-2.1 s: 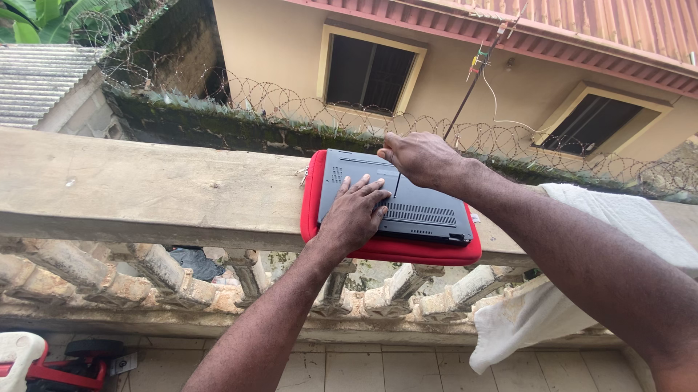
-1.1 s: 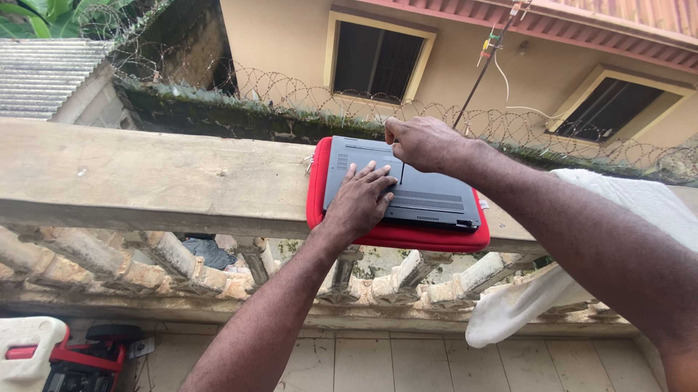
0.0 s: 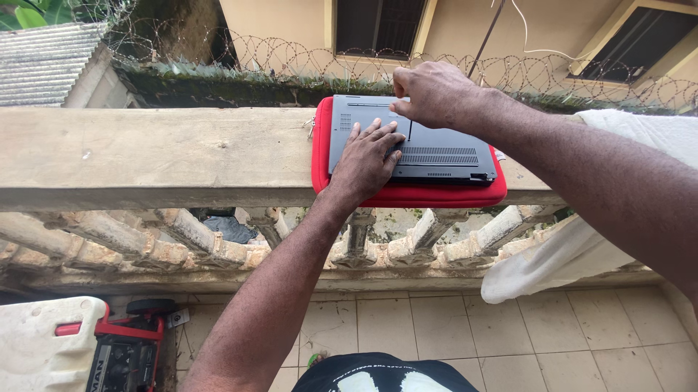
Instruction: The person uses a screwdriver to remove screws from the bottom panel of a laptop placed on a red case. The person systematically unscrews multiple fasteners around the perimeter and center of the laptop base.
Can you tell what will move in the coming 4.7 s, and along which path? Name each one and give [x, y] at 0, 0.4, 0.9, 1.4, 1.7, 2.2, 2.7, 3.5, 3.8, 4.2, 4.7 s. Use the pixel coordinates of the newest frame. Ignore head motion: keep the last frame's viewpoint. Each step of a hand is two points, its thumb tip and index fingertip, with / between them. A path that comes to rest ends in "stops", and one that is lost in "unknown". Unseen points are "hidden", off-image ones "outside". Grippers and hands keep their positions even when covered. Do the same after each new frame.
right hand: [396, 108]/[410, 97] [397, 96]/[409, 97] [403, 103]/[405, 96] [400, 94]/[403, 99] [401, 102]/[404, 110] [395, 116]/[402, 108] [404, 98]/[409, 103] [392, 102]/[403, 104] [397, 101]/[413, 103] [395, 99]/[410, 101] [404, 112]/[403, 101]

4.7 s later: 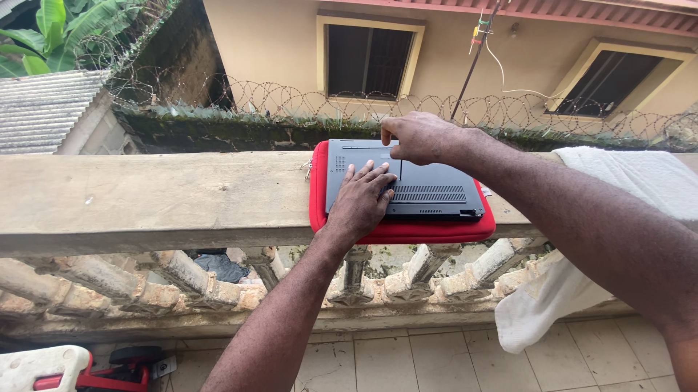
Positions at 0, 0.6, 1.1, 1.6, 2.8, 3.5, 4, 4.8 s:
thin black screwdriver: [401, 161] [401, 165] [403, 164] [402, 162] [480, 130] [473, 135] [464, 133] [455, 128]
left hand: [392, 193]/[393, 177] [392, 193]/[392, 177] [395, 190]/[395, 175] [393, 190]/[393, 175] [439, 168]/[428, 151] [452, 168]/[442, 152] [451, 164]/[438, 149] [452, 161]/[440, 146]
right hand: [394, 153]/[393, 143] [395, 156]/[391, 145] [387, 145]/[391, 130] [388, 150]/[394, 140] [478, 122]/[485, 129] [464, 128]/[473, 135] [458, 116]/[468, 133] [453, 114]/[456, 112]

